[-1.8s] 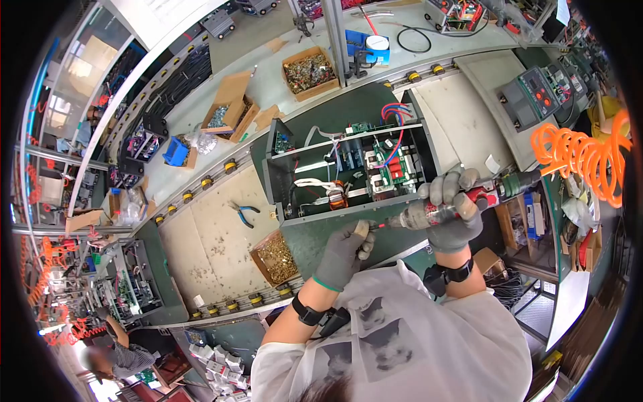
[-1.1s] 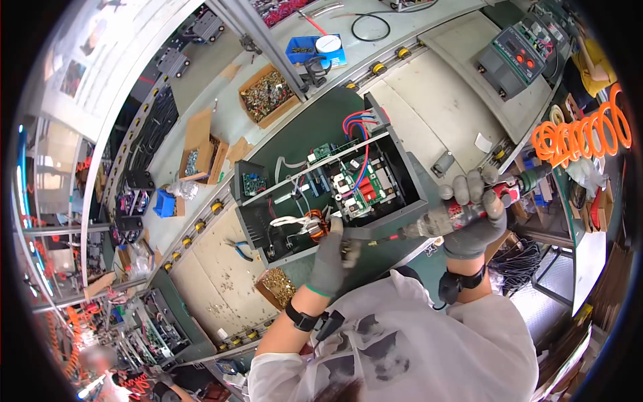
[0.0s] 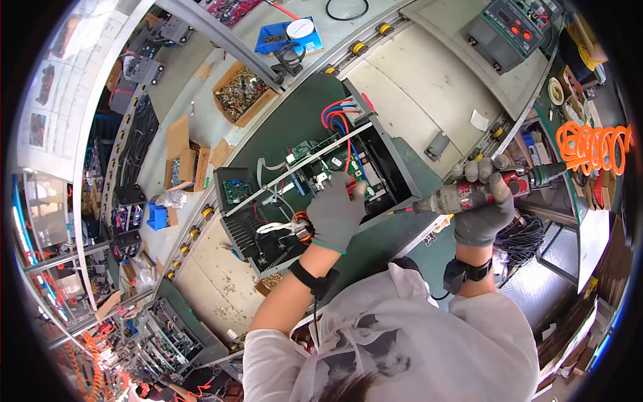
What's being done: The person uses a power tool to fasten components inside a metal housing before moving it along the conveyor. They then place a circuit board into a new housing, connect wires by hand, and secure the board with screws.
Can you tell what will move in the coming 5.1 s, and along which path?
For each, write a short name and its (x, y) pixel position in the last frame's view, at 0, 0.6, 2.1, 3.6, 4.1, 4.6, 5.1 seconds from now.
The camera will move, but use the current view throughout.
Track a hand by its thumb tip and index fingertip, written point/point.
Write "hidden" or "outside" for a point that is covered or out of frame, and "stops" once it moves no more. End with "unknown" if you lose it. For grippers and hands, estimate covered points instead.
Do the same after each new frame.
red pneumatic screwdriver: (476, 193) (481, 201) (466, 192) (450, 180) (455, 183) (435, 166) (413, 159)
blue wire: (349, 151) hidden (337, 145) (342, 164) (345, 152) (342, 150) (340, 148)
left hand: (364, 184)/(346, 182) (364, 171)/(351, 169) (328, 158)/(337, 167) (339, 205)/(328, 209) (339, 168)/(350, 181) (336, 164)/(342, 169) (329, 164)/(336, 170)
right hand: (498, 181)/(499, 161) (500, 188)/(501, 168) (483, 176)/(483, 159) (462, 164)/(464, 146) (470, 167)/(471, 150) (441, 149)/(446, 132) (394, 152)/(407, 130)

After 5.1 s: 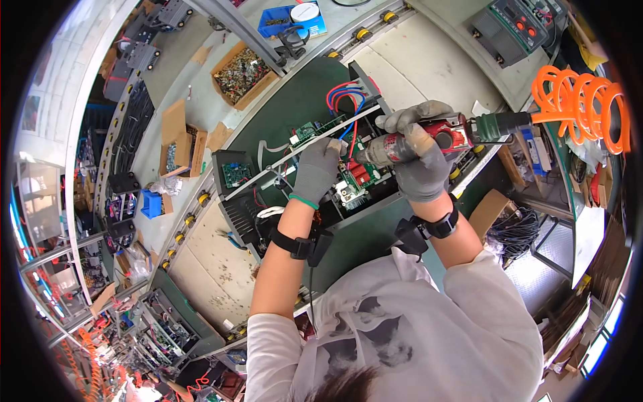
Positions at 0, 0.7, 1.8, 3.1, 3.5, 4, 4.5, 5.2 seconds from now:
red pneumatic screwdriver: (430, 139) (394, 139) (354, 153) (426, 210) (421, 220) (426, 222) (446, 199) (472, 193)
left hand: (335, 145)/(341, 152) (336, 149)/(331, 158) (330, 150)/(326, 154) (333, 201)/(349, 205) (332, 204)/(353, 204) (340, 208)/(357, 209) (350, 215)/(367, 205) (340, 191)/(356, 199)
right hand: (412, 130)/(424, 110) (362, 146)/(369, 122) (322, 165)/(323, 145) (439, 198)/(445, 158) (431, 216)/(441, 174) (436, 218)/(450, 180) (463, 185)/(463, 151) (488, 183)/(495, 153)

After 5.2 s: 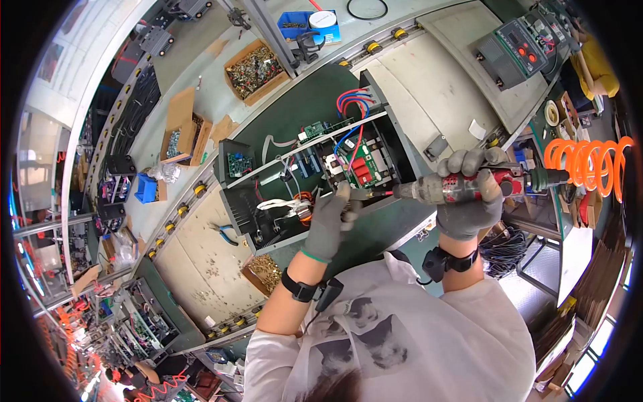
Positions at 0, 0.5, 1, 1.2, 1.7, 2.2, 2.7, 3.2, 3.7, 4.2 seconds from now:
red pneumatic screwdriver: (471, 186) (480, 182) (479, 174) (471, 161) (441, 132) (412, 130) (388, 128) (419, 167) (403, 214) (404, 218)
left hand: (346, 185)/(360, 195) (356, 170)/(345, 182) (366, 153)/(360, 160) (365, 156)/(359, 160) (366, 162)/(362, 158) (359, 163)/(360, 157) (348, 172)/(351, 165) (327, 210)/(337, 205) (322, 212)/(335, 210) (327, 219)/(341, 219)
right hand: (485, 177)/(491, 152) (492, 173)/(497, 154) (490, 164)/(496, 147) (476, 150)/(483, 134) (419, 122)/(431, 108) (379, 138)/(387, 119) (359, 139)/(364, 126) (387, 159)/(404, 132) (403, 211)/(416, 178) (410, 212)/(418, 179)

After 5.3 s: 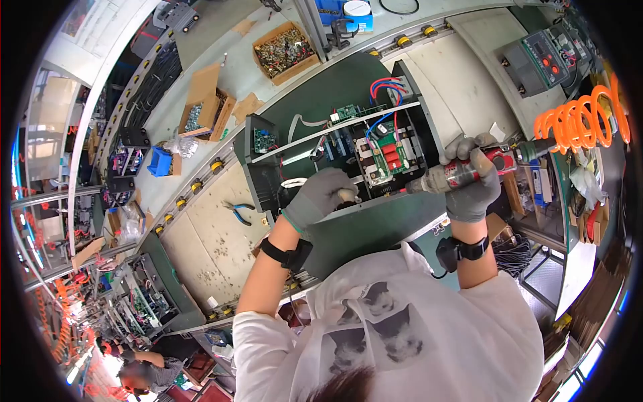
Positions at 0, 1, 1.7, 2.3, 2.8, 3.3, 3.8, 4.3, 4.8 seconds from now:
red pneumatic screwdriver: (472, 170) hidden (468, 170) (480, 172) (480, 169) (480, 174) (450, 157) (415, 163) (388, 157)

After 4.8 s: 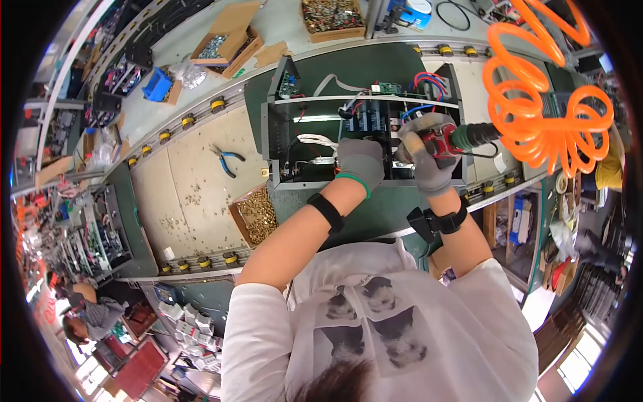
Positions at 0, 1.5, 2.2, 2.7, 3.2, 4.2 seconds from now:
red pneumatic screwdriver: (439, 141) (478, 173) (483, 181) (464, 190) (487, 210) (488, 204)
left hand: (370, 167)/(367, 164) (360, 156)/(373, 163) (374, 158)/(382, 169) (350, 162)/(365, 173) (351, 109)/(347, 105) (335, 102)/(331, 116)
right hand: (405, 139)/(417, 128) (477, 171)/(496, 144) (496, 181)/(508, 155) (481, 188)/(492, 161) (502, 207)/(515, 187) (494, 196)/(505, 183)

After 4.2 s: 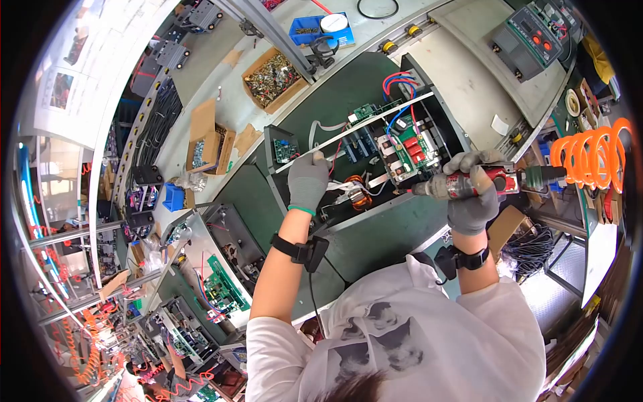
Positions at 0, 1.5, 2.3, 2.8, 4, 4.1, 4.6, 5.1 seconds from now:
red pneumatic screwdriver: (474, 184) (469, 165) (472, 156) (461, 117) (395, 127) (398, 128) (398, 122) (381, 122)
left hand: (319, 153)/(323, 165) (364, 151)/(361, 151) (368, 152)/(368, 154) (368, 151)/(372, 156) (374, 157)/(373, 151) (373, 157)/(373, 155) (374, 146)/(376, 145) (369, 145)/(360, 148)
right hand: (476, 174)/(484, 154) (473, 141)/(466, 134) (469, 145)/(466, 139) (453, 109)/(458, 95) (374, 124)/(379, 105) (376, 129)/(381, 110) (380, 125)/(377, 112) (363, 130)/(359, 112)

